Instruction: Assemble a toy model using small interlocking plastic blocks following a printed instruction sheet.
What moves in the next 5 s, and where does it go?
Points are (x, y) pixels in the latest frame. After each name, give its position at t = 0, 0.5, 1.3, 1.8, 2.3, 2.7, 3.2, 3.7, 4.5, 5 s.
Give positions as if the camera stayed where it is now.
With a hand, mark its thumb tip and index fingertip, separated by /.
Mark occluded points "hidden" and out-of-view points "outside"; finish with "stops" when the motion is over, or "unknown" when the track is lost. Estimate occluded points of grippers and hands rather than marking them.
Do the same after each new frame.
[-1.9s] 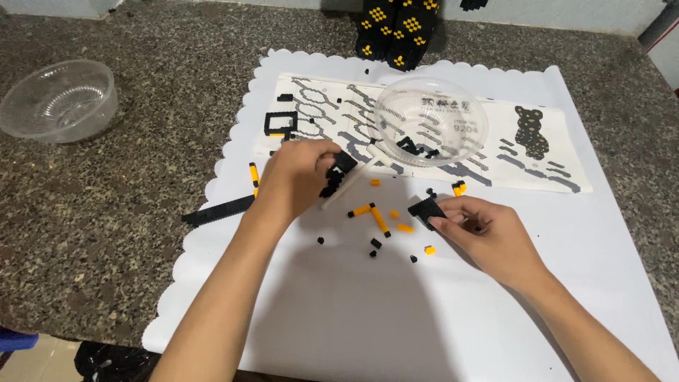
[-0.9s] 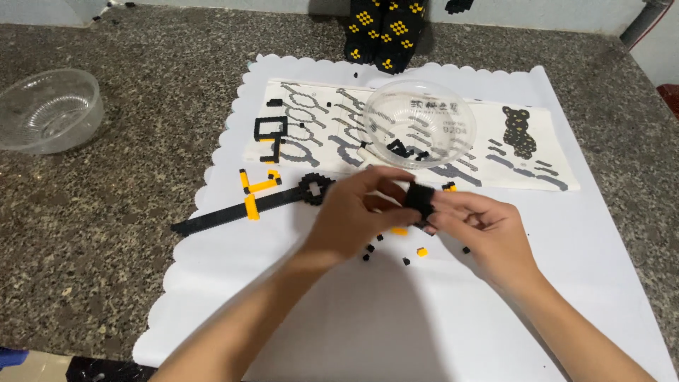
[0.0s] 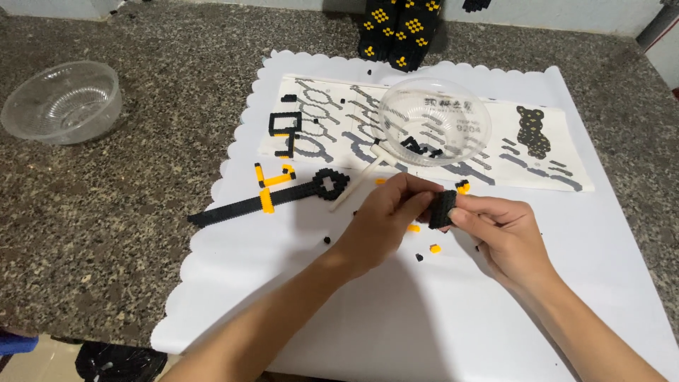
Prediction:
black block plate: (442, 209) (427, 214) (433, 217) (433, 217) (435, 216) (447, 212) (442, 205) stops
left hand: (431, 199)/(443, 192) (424, 197)/(430, 194) (400, 195)/(406, 195) (403, 193)/(414, 185) (406, 191)/(413, 183) (420, 201)/(427, 190) (429, 207)/(425, 189) (428, 202)/(424, 190) (429, 206)/(427, 196) (430, 206)/(430, 195)
right hand: (456, 217)/(452, 199) (434, 212)/(432, 196) (450, 210)/(441, 194) (454, 206)/(448, 195) (433, 230)/(433, 206) (447, 213)/(445, 193) (457, 210)/(451, 194) stops

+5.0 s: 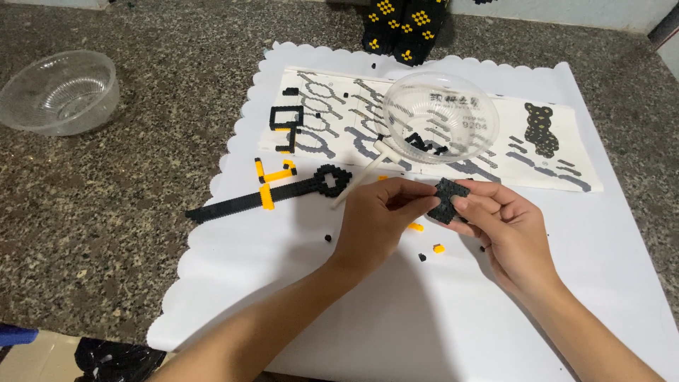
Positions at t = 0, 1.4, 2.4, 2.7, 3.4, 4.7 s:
black block plate: (448, 201) (450, 205) (456, 212) (451, 212) (435, 212) (437, 212)
small white toy hammer: (364, 174) (364, 174) (364, 174) (364, 174) hidden (437, 195)
left hand: (434, 203)/(434, 192) (434, 207)/(434, 196) (443, 212)/(444, 194) (441, 208)/(440, 192) (387, 191)/(384, 181) (414, 200)/(425, 193)
right hand: (461, 205)/(458, 189) (464, 209)/(460, 192) (467, 214)/(466, 192) (463, 213)/(459, 192) (448, 212)/(446, 192) (454, 228)/(446, 192)

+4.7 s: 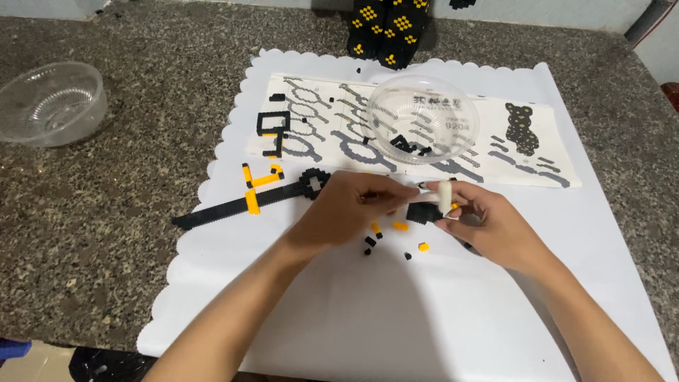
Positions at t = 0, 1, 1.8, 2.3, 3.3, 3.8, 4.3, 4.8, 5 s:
black block plate: (423, 213) (424, 213) (423, 217) (441, 200) (447, 192) (437, 209) stops
small white toy hammer: (420, 197) (408, 209) (368, 167) (364, 177) (344, 185) (344, 185) (356, 180) (348, 183) (348, 183)
left hand: (399, 202)/(410, 195) (392, 211)/(399, 202) (359, 166)/(364, 165) (350, 178)/(358, 174) (398, 209)/(400, 204) (389, 207)/(394, 196) (365, 179)/(374, 174) (415, 237)/(428, 218) (412, 236)/(426, 229)
right hand: (440, 229)/(431, 194) (443, 226)/(429, 188) (439, 234)/(431, 199) (451, 211)/(442, 195) (459, 200)/(453, 176) (450, 214)/(445, 194) (465, 259)/(466, 247) (442, 231)/(441, 231) (459, 207)/(454, 197)

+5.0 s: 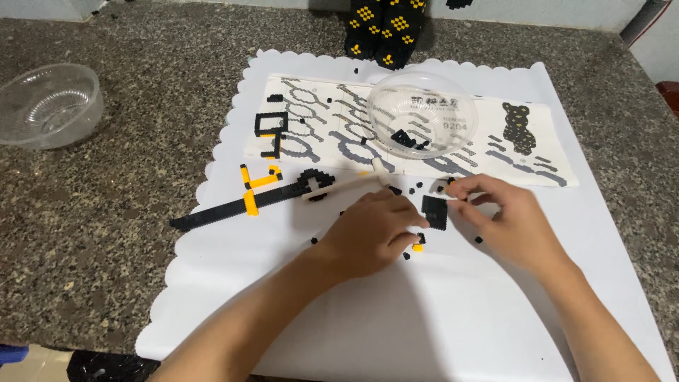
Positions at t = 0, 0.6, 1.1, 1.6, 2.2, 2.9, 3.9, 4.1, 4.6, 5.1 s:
small white toy hammer: (345, 185) (345, 185) (345, 185) (345, 185) (345, 185) (345, 185) (380, 172) (418, 204) (416, 194) (418, 216)
left hand: (411, 236)/(425, 228) (416, 227)/(416, 223) (419, 222)/(421, 211) (416, 222)/(423, 207) (412, 216)/(420, 202) (413, 219)/(420, 207) (373, 175)/(381, 170) (401, 207)/(414, 200) (400, 201)/(414, 194) (403, 217)/(409, 223)
right hand: (458, 206)/(453, 197) (444, 218)/(443, 198) (441, 215)/(439, 198) (441, 216)/(440, 202) (441, 215)/(440, 199) (436, 217)/(435, 201) (435, 241)/(433, 199) stops

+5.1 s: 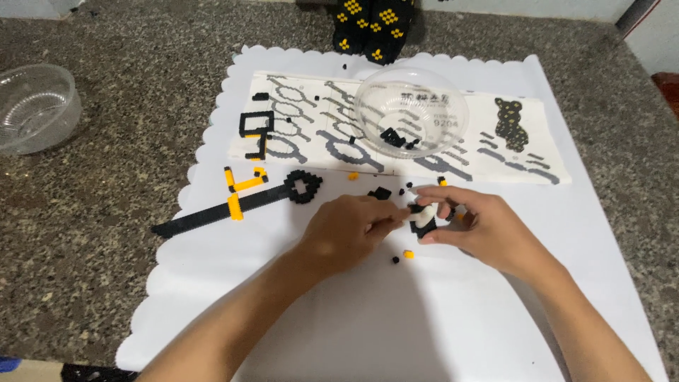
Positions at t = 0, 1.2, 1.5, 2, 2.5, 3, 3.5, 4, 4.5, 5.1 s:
black block plate: (422, 221) (421, 221) (423, 220) (422, 214) (421, 215) (424, 220) (422, 217) (422, 226) (423, 218) (429, 207)
small white toy hammer: (410, 218) (416, 201) (387, 178) (355, 178) (360, 177) (346, 181) (328, 186) stops
left hand: (393, 219)/(400, 225) (401, 211)/(413, 205) (385, 183)/(398, 172) (344, 180)/(352, 172) (365, 186)/(366, 174) (380, 186)/(380, 178) (335, 146)/(335, 137) (406, 219)/(416, 202) (389, 198)/(394, 185) (398, 204)/(407, 191)
right hand: (424, 241)/(421, 197) (435, 243)/(434, 213) (428, 241)/(424, 198) (415, 234)/(414, 187) (401, 236)/(402, 202) (413, 222)/(411, 204) (430, 205)/(428, 186) (411, 217)/(414, 171) (424, 229)/(420, 194) (435, 203)/(434, 187)

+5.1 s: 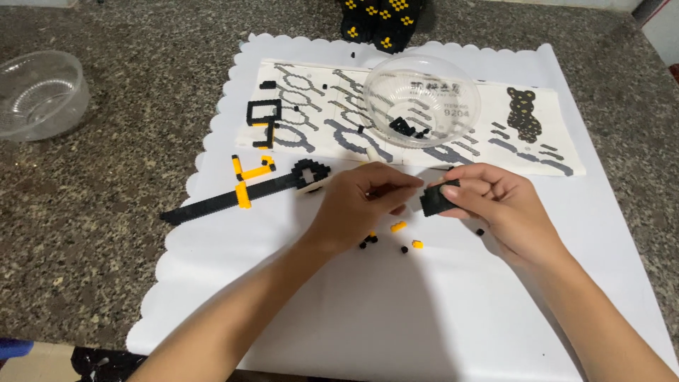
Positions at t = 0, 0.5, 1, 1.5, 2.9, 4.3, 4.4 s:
small white toy hammer: (331, 177) (331, 177) (331, 177) (331, 177) (331, 177) (424, 190) (422, 203)
left hand: (408, 194)/(418, 182) (418, 200)/(420, 193) (417, 202)/(420, 194) (418, 200)/(422, 191) (419, 205)/(425, 186) (412, 201)/(420, 199) (405, 205)/(413, 209)
right hand: (446, 194)/(444, 179) (449, 195)/(447, 186) (449, 197)/(448, 190) (450, 197)/(449, 190) (448, 199)/(444, 189) (439, 226)/(442, 183) (442, 226)/(441, 183)

